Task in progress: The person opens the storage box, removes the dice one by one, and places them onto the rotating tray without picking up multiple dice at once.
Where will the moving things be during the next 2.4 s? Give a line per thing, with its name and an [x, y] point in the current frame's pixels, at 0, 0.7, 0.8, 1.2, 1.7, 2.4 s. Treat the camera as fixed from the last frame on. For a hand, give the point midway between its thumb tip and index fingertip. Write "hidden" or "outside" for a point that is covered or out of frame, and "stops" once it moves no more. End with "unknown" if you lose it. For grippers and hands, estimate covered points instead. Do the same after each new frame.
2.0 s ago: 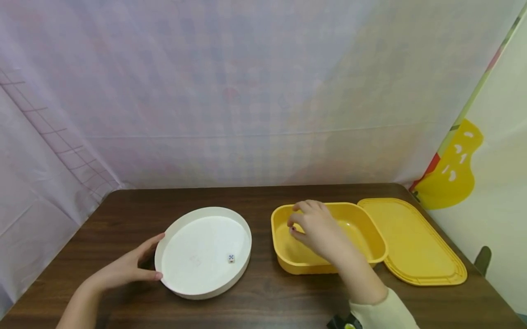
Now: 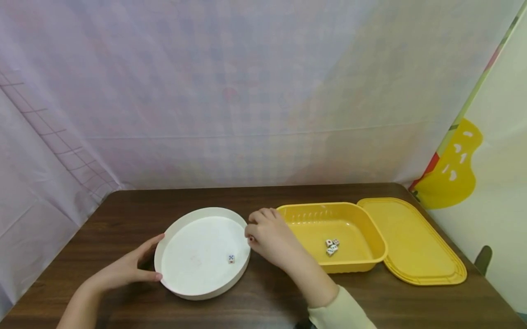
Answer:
small white die: [249, 239] [241, 242] [240, 243] [238, 244] [234, 252] [234, 252]
right hand: [258, 236] [249, 240] stops

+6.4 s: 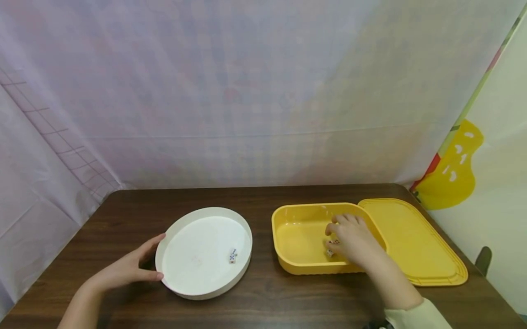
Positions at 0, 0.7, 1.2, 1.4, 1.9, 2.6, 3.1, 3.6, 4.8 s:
small white die: [328, 243] [328, 243] [328, 241] [328, 240] [326, 239] [322, 236] [313, 235] [306, 236] [267, 238]
right hand: [331, 238] [332, 241] [333, 242] [333, 242] [333, 239] [327, 235] [319, 234] [312, 234] [274, 237]

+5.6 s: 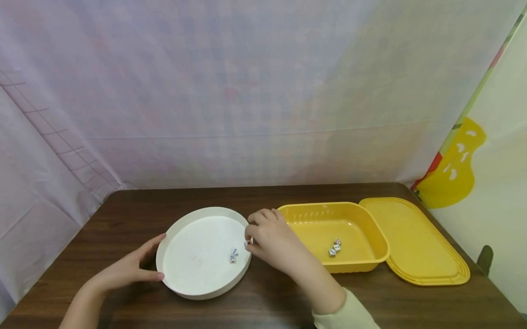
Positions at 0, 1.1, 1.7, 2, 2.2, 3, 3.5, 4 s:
small white die: [246, 243] [222, 258] [219, 262] [220, 263] [220, 264] stops
right hand: [255, 242] [231, 256] [228, 259] [229, 259] [229, 258] [240, 254] [250, 251] [261, 249]

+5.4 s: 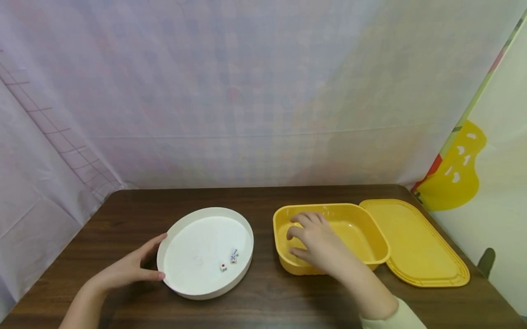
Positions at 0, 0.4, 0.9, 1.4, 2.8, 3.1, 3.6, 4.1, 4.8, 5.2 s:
small white die: [332, 254] [332, 254] [332, 254] [332, 254] [332, 254] [331, 253] [330, 252] [327, 248] [322, 242] [317, 240]
right hand: [296, 243] [307, 237] [321, 237] [331, 240] [335, 248] [337, 248] [338, 248] [334, 245] [328, 241] [324, 239]

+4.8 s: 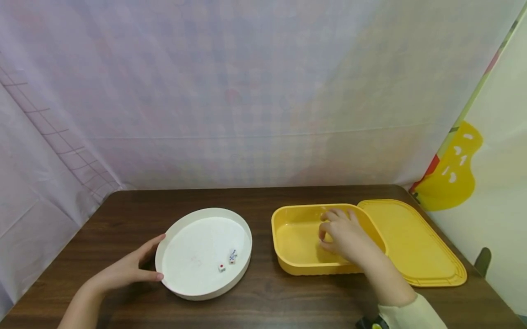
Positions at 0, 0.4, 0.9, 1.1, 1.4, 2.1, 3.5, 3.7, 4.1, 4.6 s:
small white die: [320, 242] [316, 240] [311, 239] [308, 239] [303, 239] [290, 240] [251, 245] [245, 247] [238, 248] [227, 251]
right hand: [327, 241] [323, 239] [317, 238] [315, 239] [310, 239] [297, 240] [261, 245] [254, 245] [247, 247] [236, 250]

